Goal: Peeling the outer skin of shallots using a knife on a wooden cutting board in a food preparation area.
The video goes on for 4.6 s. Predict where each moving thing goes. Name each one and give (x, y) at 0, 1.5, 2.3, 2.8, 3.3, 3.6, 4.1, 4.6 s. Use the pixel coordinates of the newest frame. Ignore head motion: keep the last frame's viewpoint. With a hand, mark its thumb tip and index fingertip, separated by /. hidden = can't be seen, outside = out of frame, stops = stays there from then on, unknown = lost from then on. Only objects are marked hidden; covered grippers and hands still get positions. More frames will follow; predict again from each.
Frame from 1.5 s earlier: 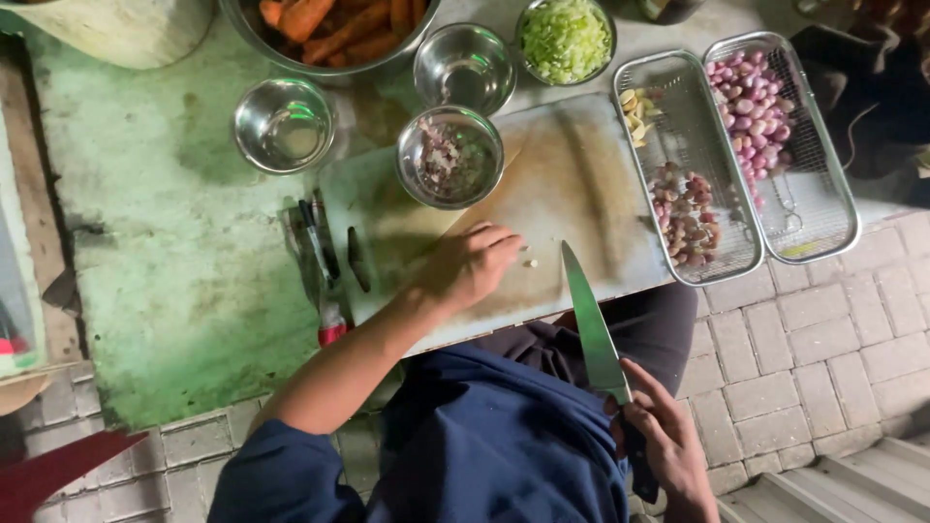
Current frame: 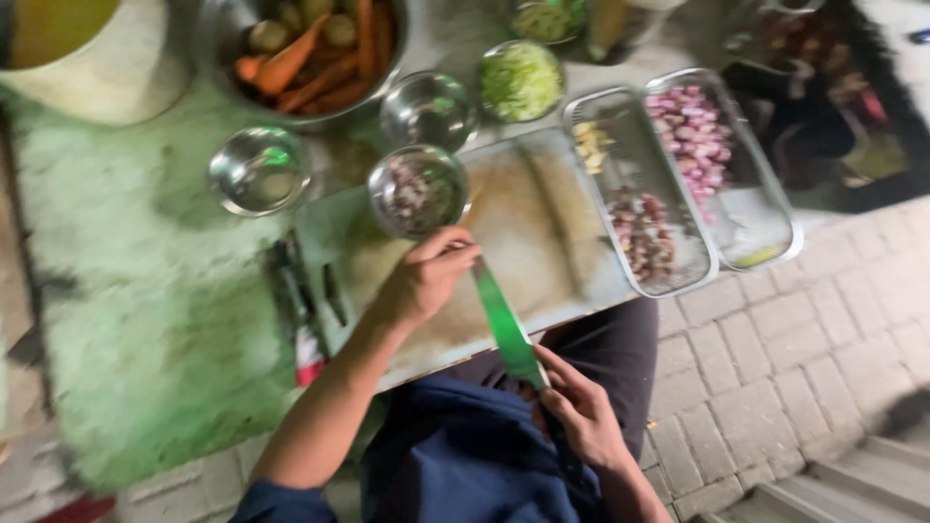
large kitchen knife with black handle: (523, 363) (659, 397) (648, 386) (635, 371) (627, 378) (572, 357) (568, 364) (559, 333)
left hand: (469, 257)/(479, 245) (654, 217)/(653, 233) (576, 231)/(575, 242) (527, 277)/(527, 286) (524, 281)/(526, 280) (520, 272)/(518, 290) (525, 272)/(525, 286) (524, 277)/(525, 283)
right hand: (544, 387)/(538, 342) (658, 445)/(672, 405) (653, 429)/(664, 389) (643, 421)/(650, 380) (634, 427)/(649, 384) (590, 420)/(588, 373) (587, 427)/(583, 380) (581, 398)/(575, 350)

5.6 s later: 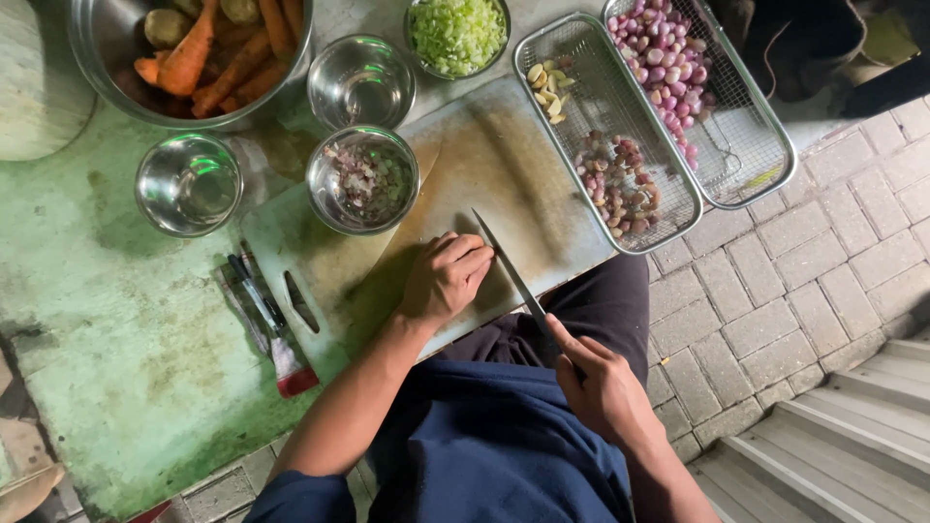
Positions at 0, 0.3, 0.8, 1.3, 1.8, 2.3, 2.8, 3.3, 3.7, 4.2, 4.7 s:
large kitchen knife with black handle: (532, 305) (555, 341) (561, 342) (531, 305) (576, 354) (556, 345) (546, 335) (572, 345) (548, 343) (513, 336) (577, 356)
left hand: (486, 250)/(489, 258) (491, 254)/(491, 256) (492, 253)/(493, 254) (486, 254)/(489, 255) (487, 255)/(490, 257) (487, 251)/(487, 257) (484, 253)/(483, 260) (483, 257)/(485, 253) (487, 256)/(493, 243) (427, 230)/(438, 227) (366, 173)/(363, 169)
right hand: (566, 361)/(551, 315) (584, 401)/(570, 352) (597, 410)/(583, 359) (564, 363)/(548, 314) (609, 419)/(595, 367) (590, 404)/(576, 352) (581, 391)/(563, 340) (605, 402)/(593, 350) (578, 376)/(567, 331) (543, 366)/(531, 319) (603, 394)/(597, 346)

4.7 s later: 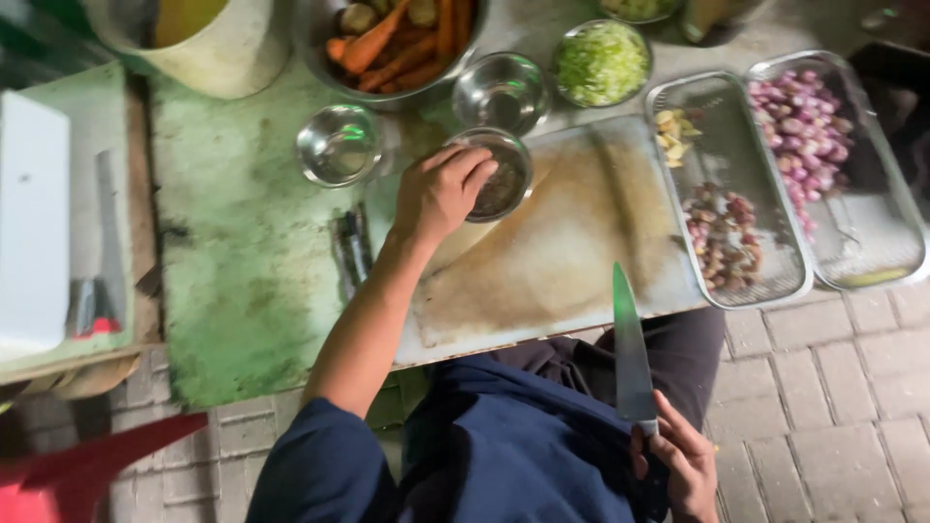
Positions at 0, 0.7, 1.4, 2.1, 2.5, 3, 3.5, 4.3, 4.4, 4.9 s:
large kitchen knife with black handle: (634, 389) (643, 393) (651, 394) (642, 382) (604, 347) (599, 342) (609, 367) (588, 327) (586, 317) (616, 369)
left hand: (490, 162)/(489, 159) (735, 226)/(716, 241) (647, 221)/(645, 230) (567, 275)/(571, 277) (567, 264)/(569, 270) (564, 260)/(564, 269) stops
right hand: (652, 434)/(656, 386) (659, 445)/(668, 399) (667, 442)/(673, 393) (658, 423)/(664, 375) (624, 412)/(625, 366) (619, 408)/(614, 359) (632, 438)/(625, 387) (610, 393)/(602, 345) (608, 383)/(600, 338) (632, 437)/(629, 388)

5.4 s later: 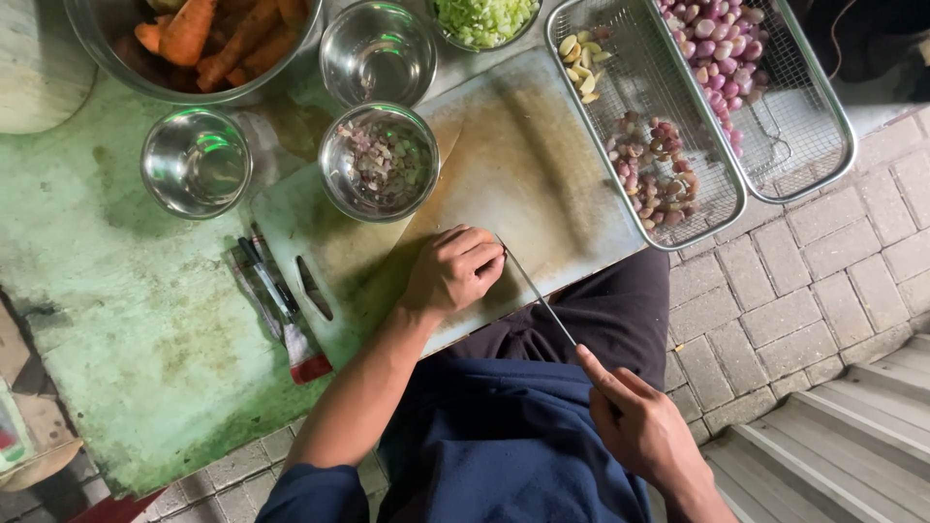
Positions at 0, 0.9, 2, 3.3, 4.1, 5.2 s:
large kitchen knife with black handle: (564, 331) (568, 334) (547, 302) (549, 313) (563, 297) (602, 337)
left hand: (493, 244)/(495, 259) (495, 246)/(495, 259) (502, 256)/(501, 268) (494, 246)/(493, 264) (503, 269)/(522, 253) (456, 207)/(463, 200)
right hand: (595, 392)/(580, 345) (602, 401)/(588, 353) (580, 367)/(570, 319) (581, 380)/(565, 330) (589, 348)/(567, 322) (621, 379)/(621, 331)

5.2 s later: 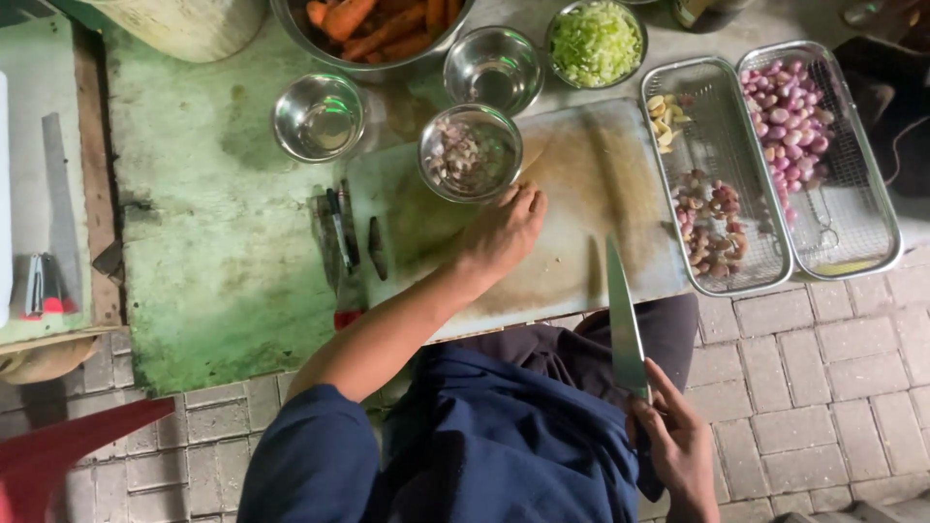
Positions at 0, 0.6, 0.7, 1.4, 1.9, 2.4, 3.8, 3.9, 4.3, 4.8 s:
large kitchen knife with black handle: (629, 360) (586, 367) (584, 370) (623, 356) (599, 377) (608, 378) (610, 348) (608, 355) (609, 362) (610, 325)
left hand: (525, 210)/(533, 205) (543, 255)/(563, 257) (539, 256)/(559, 263) (458, 137)/(460, 142) (678, 232)/(673, 240) (709, 233)/(711, 237) (578, 255)/(581, 266) (580, 257)/(580, 269) (582, 253)/(574, 273) (575, 253)/(569, 273)
right hand: (640, 403)/(649, 360) (610, 408)/(608, 362) (607, 409)/(606, 363) (634, 403)/(642, 352) (613, 424)/(619, 379) (621, 420)/(628, 378) (615, 412)/(627, 368) (614, 416)/(623, 372) (616, 427)/(623, 382) (619, 391)/(624, 348)

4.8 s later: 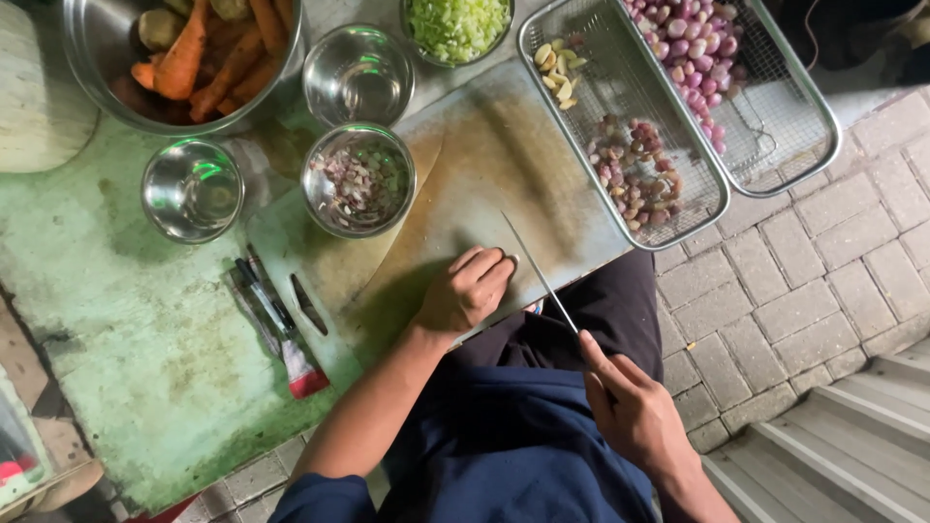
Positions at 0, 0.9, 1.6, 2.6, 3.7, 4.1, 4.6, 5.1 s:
large kitchen knife with black handle: (564, 314) (548, 299) (566, 335) (566, 335) (556, 324) (538, 281) (570, 343) (538, 287)
right hand: (591, 380)/(583, 335) (577, 364)/(569, 317) (590, 398)/(583, 352) (594, 396)/(585, 350) (585, 383)/(574, 338) (571, 341)/(555, 296) (605, 409)/(587, 360) (572, 342)/(554, 298)

